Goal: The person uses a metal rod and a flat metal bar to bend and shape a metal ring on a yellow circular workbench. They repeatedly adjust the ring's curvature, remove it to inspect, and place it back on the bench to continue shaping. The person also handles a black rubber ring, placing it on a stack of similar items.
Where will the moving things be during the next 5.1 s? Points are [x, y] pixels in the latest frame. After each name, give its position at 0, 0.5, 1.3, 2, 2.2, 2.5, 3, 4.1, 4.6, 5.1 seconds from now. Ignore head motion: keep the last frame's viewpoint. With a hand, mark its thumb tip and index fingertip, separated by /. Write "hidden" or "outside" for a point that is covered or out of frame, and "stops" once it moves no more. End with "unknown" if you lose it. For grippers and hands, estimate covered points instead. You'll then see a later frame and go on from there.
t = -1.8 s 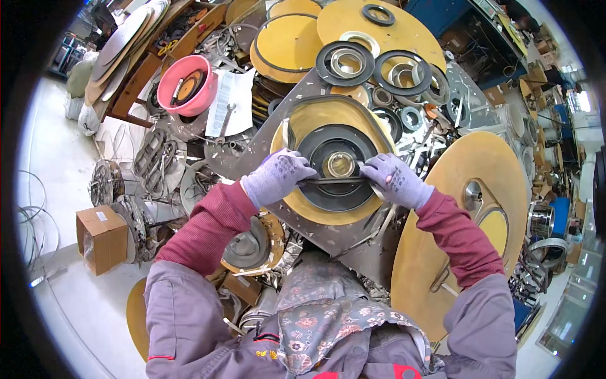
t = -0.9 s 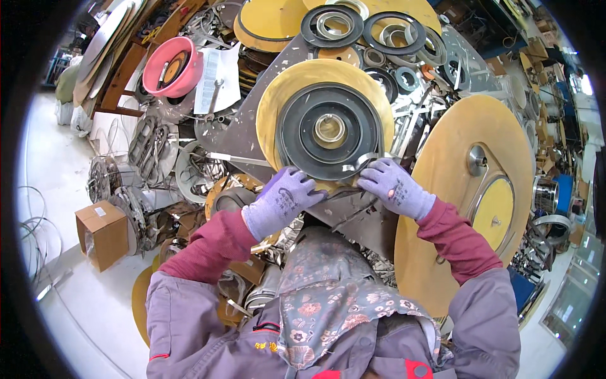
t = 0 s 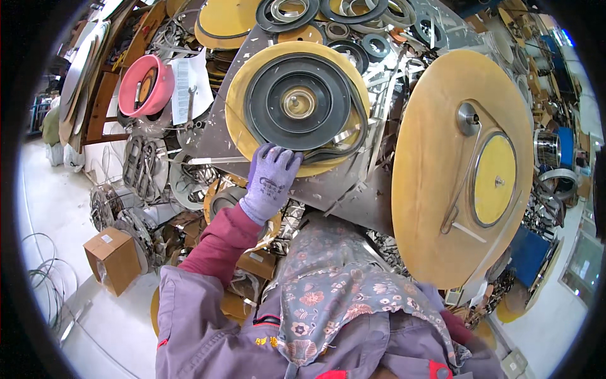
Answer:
dark coiled strip ring: [305, 108] [311, 105] [307, 106] [308, 104] [306, 102] [311, 98] [351, 106] [330, 120] stops
metal rod with round foot: [466, 176] [466, 176] [466, 176] [466, 176] [466, 176] [466, 176] [466, 176] [466, 176] [428, 160] [412, 152]
flat metal bar: hidden hidden hidden hidden hidden hidden [497, 231] [554, 207] [549, 249] [450, 216]
thin shiny scrap strip: [351, 160] [348, 139] hidden hidden hidden hidden hidden hidden hidden hidden
left hand: [290, 174]/[299, 154] [296, 167]/[305, 154] [298, 171]/[304, 155] [259, 86]/[258, 73] [261, 82]/[262, 71] [298, 66]/[287, 64] [364, 63]/[355, 57] [410, 285]/[418, 270] [393, 210]/[399, 191] [381, 192]/[378, 185]
right hand: [411, 290]/[412, 289] [350, 158]/[343, 140] [425, 314]/[428, 307] [381, 135]/[382, 137] [443, 38]/[444, 35] [505, 38]/[505, 22] [472, 264]/[483, 267] [542, 181]/[540, 175] [518, 239]/[515, 235] [496, 173]/[493, 167]

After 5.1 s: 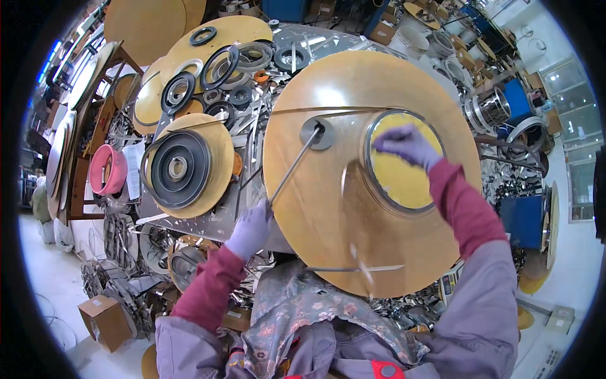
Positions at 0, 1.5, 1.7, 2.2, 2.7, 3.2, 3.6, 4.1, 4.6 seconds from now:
metal rod with round foot: [294, 169] [323, 172] [323, 165] [315, 181] [317, 186] [318, 192] [315, 190] [313, 192] [319, 202]
flat metal bar: [354, 213] [417, 140] [400, 140] [399, 141] [403, 143] stops
left hand: [273, 214]/[269, 208] [298, 216]/[295, 213] [297, 210]/[294, 208] [288, 220]/[281, 221] [287, 223]/[280, 222] [287, 229]/[280, 229] [284, 229]/[278, 228] [280, 231]/[277, 229] [282, 237]/[280, 235]
right hand: [386, 148]/[384, 144] [416, 185]/[426, 177] [406, 183]/[414, 174] [407, 186]/[413, 177] stops

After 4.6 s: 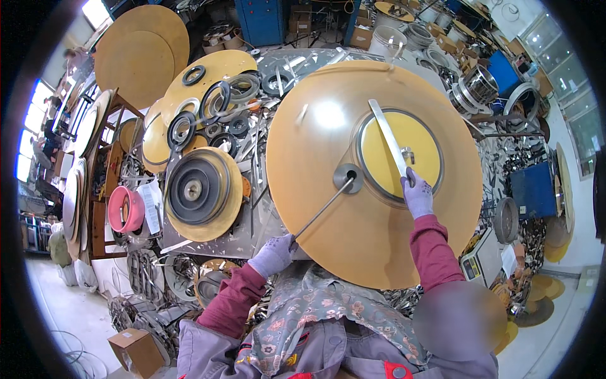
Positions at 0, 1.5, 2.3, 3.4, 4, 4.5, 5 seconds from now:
metal rod with round foot: [323, 208] [322, 202] [295, 214] [305, 206] [328, 224] [336, 216] [331, 216]
flat metal bar: [390, 140] [382, 144] [349, 191] [474, 119] [205, 159] [219, 155] [427, 76]
left hand: [294, 246]/[292, 245] [306, 243]/[301, 240] [276, 256]/[272, 257] [289, 251]/[284, 251] [313, 262]/[310, 261] [321, 261]/[315, 257] [315, 262]/[309, 262]
right hand: [404, 179]/[410, 169] [401, 182]/[406, 172] [378, 247]/[379, 229] [478, 140]/[480, 144] [242, 170]/[242, 153] [263, 130]/[263, 126] [447, 98]/[450, 98]

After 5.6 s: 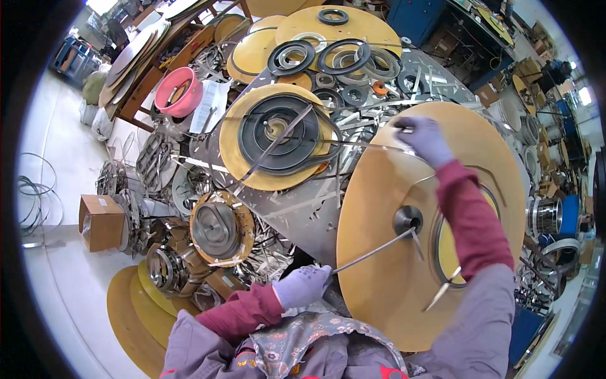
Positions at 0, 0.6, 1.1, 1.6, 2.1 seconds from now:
metal rod with round foot: [374, 251] [386, 255] [369, 247] [384, 226] [377, 227]
flat metal bar: [463, 144] [311, 96] [524, 246] [455, 338] [426, 282]
left hand: [325, 284]/[324, 277] [343, 282]/[339, 276] [321, 277]/[318, 271] [335, 249]/[330, 248] [326, 250]/[324, 248]
right hand: [398, 134]/[396, 122] [372, 112]/[365, 106] [512, 275]/[515, 274] [439, 369]/[433, 367] [413, 338]/[415, 325]

